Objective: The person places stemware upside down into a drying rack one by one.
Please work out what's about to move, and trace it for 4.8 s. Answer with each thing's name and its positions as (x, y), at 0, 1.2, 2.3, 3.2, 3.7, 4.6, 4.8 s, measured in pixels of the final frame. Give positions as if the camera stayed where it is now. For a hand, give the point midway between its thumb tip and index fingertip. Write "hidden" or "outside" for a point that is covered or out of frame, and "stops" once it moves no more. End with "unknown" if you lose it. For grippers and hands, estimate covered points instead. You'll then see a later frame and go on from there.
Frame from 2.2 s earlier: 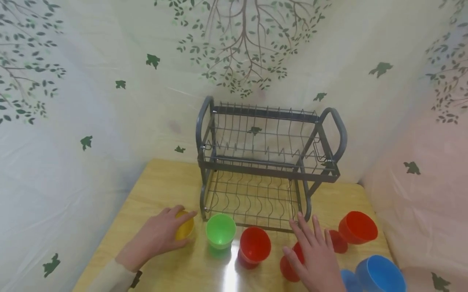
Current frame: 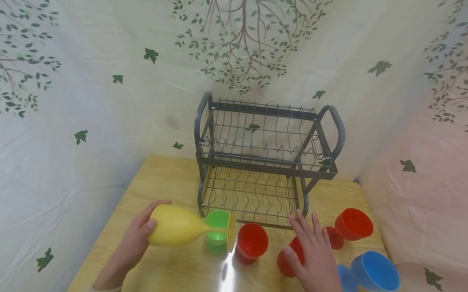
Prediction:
yellow plastic wine glass: (185, 226) (250, 224) (265, 221) (320, 195) (337, 159) (325, 114) (321, 113)
left hand: (166, 207) (225, 212) (236, 210) (205, 212) (194, 216) (192, 222) (192, 223)
right hand: (285, 229) (269, 224) (271, 220) (320, 197) (334, 163) (325, 116) (324, 114)

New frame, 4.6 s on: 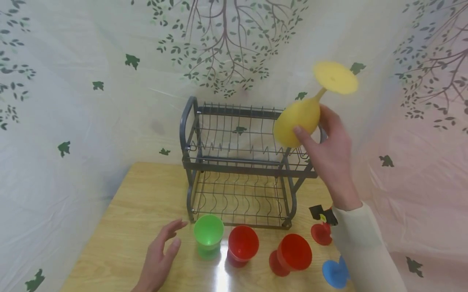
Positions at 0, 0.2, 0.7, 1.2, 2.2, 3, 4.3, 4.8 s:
yellow plastic wine glass: (305, 114) (302, 114) (296, 120) (293, 124) stops
left hand: (181, 228) (181, 229) (182, 230) (184, 229) (189, 227) (210, 226) (223, 234) (216, 236)
right hand: (306, 116) (304, 114) (299, 119) (296, 124) (301, 124) (330, 165) (296, 212) (293, 210)

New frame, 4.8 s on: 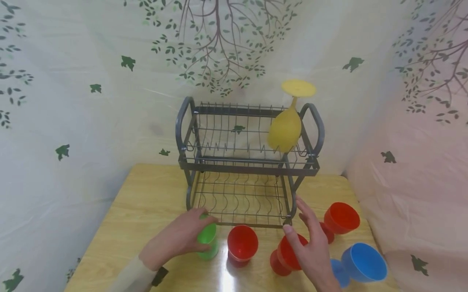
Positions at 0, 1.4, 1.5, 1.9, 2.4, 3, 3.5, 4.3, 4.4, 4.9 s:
green plastic wine glass: (207, 236) (170, 238) (171, 237) (174, 236) (186, 226) (202, 222) (224, 221) (239, 219) (241, 219) (254, 212)
left hand: (215, 236) (159, 231) (157, 230) (153, 229) (161, 221) (177, 219) (196, 217) (213, 215) (214, 215) (209, 216)
right hand: (290, 209) (281, 213) (281, 213) (278, 215) (277, 218) (265, 222) (254, 220) (249, 215) (250, 215) (262, 208)

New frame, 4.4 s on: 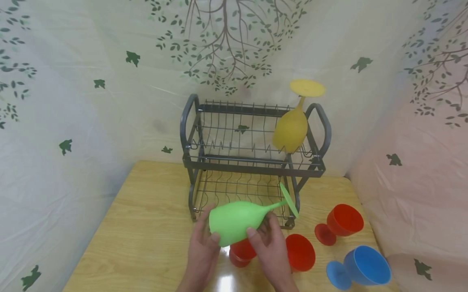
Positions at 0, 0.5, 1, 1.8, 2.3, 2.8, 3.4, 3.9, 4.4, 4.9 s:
green plastic wine glass: (245, 220) (258, 213) (276, 193) (278, 122) (257, 107) (252, 117) (249, 122) stops
left hand: (218, 215) (212, 216) (194, 217) (193, 221) (196, 223) (201, 223) (198, 224) (200, 225) (216, 222) (233, 225)
right hand: (253, 216) (266, 209) (283, 192) (283, 120) (260, 105) (255, 114) (250, 119) (254, 117) (275, 138) (313, 164)

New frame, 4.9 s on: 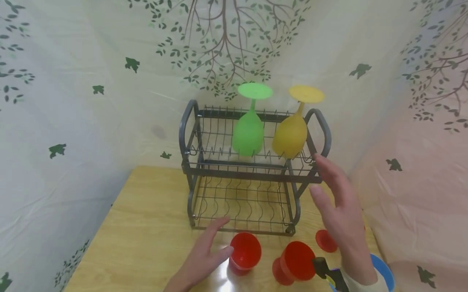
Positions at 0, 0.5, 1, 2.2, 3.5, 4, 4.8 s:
red plastic wine glass: (244, 253) (244, 253) (244, 253) (248, 252) (221, 246) (215, 247) (213, 246)
left hand: (233, 232) (250, 236) (264, 247) (253, 256) (221, 237) (204, 233) (192, 234)
right hand: (314, 169) (323, 193) (322, 203) (320, 210) (313, 212) (310, 214) (302, 219)

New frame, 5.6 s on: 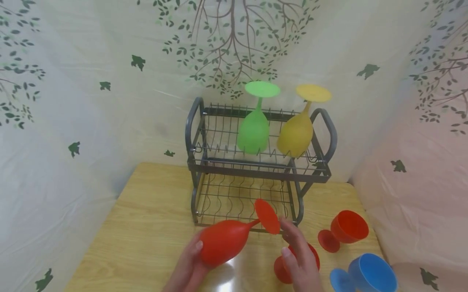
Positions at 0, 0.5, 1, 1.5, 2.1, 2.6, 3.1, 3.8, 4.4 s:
red plastic wine glass: (231, 238) (245, 241) (246, 238) (247, 235) (250, 228) (242, 211) (236, 176) (225, 125) (217, 113)
left hand: (210, 234) (224, 237) (226, 235) (219, 233) (186, 231) (171, 231) (166, 231) (162, 233) (162, 233)
right hand: (281, 228) (265, 232) (253, 231) (254, 228) (256, 224) (246, 206) (237, 175) (229, 123) (217, 106)

